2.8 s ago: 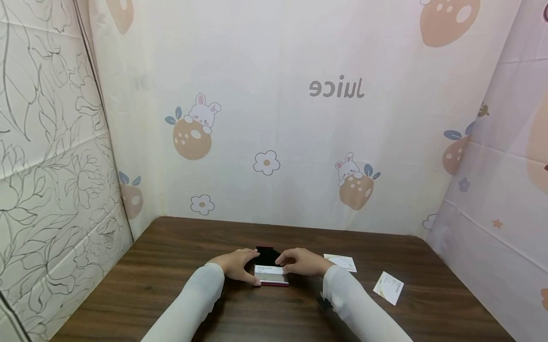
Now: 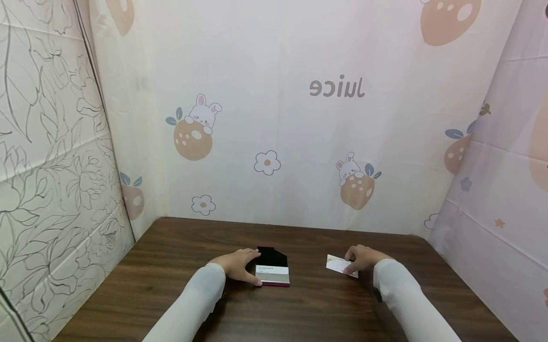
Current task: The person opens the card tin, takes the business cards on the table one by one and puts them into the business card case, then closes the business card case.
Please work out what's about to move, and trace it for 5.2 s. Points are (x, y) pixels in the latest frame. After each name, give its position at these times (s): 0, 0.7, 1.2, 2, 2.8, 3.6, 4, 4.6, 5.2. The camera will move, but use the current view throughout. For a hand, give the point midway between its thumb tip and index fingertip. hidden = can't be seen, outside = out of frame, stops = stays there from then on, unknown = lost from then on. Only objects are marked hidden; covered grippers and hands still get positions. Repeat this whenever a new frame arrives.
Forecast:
white business card: (342, 266) (342, 265) (342, 262) (335, 257) (292, 255) (271, 262) (271, 265) (272, 269) (272, 271)
right hand: (356, 268) (354, 265) (357, 258) (349, 252) (305, 249) (282, 254) (283, 260) (283, 268) (284, 271)

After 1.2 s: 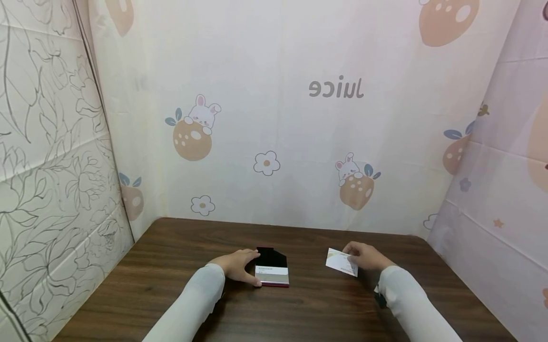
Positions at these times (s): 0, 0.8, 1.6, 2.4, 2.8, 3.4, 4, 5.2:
white business card: (342, 262) (334, 257) (292, 256) (271, 262) (271, 265) (271, 269) stops
right hand: (356, 258) (348, 253) (305, 250) (282, 254) (282, 260) (283, 268) (284, 271) (365, 271)

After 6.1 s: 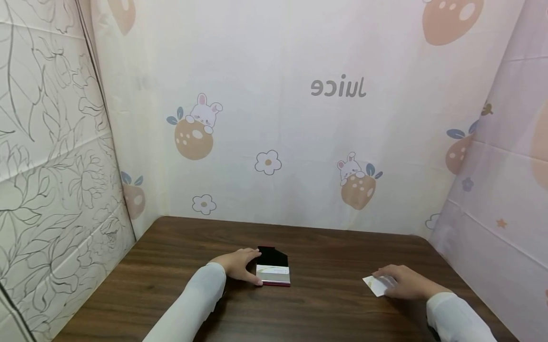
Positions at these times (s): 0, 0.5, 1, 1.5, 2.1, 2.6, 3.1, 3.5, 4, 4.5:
white business card: (380, 285) (381, 286) (382, 286) (374, 280) (369, 273) (352, 265) (322, 257) (298, 256) (277, 260) (274, 263)
right hand: (390, 288) (389, 285) (390, 284) (382, 276) (376, 267) (360, 258) (332, 250) (307, 249) (286, 253) (284, 255)

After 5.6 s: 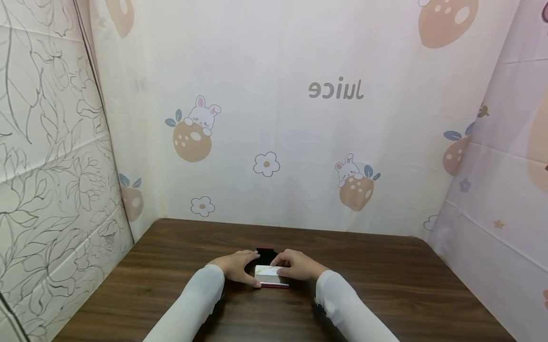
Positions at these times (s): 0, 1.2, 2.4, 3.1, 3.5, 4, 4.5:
left hand: (268, 272) (268, 272) (270, 252) (270, 252) (270, 247) (270, 252) (270, 265)
right hand: (282, 272) (295, 273) (295, 280) stops

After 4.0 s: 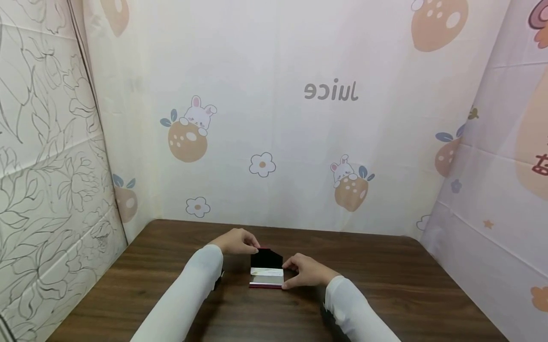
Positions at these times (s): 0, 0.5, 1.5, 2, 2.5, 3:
left hand: (266, 253) (266, 266) (266, 284) stops

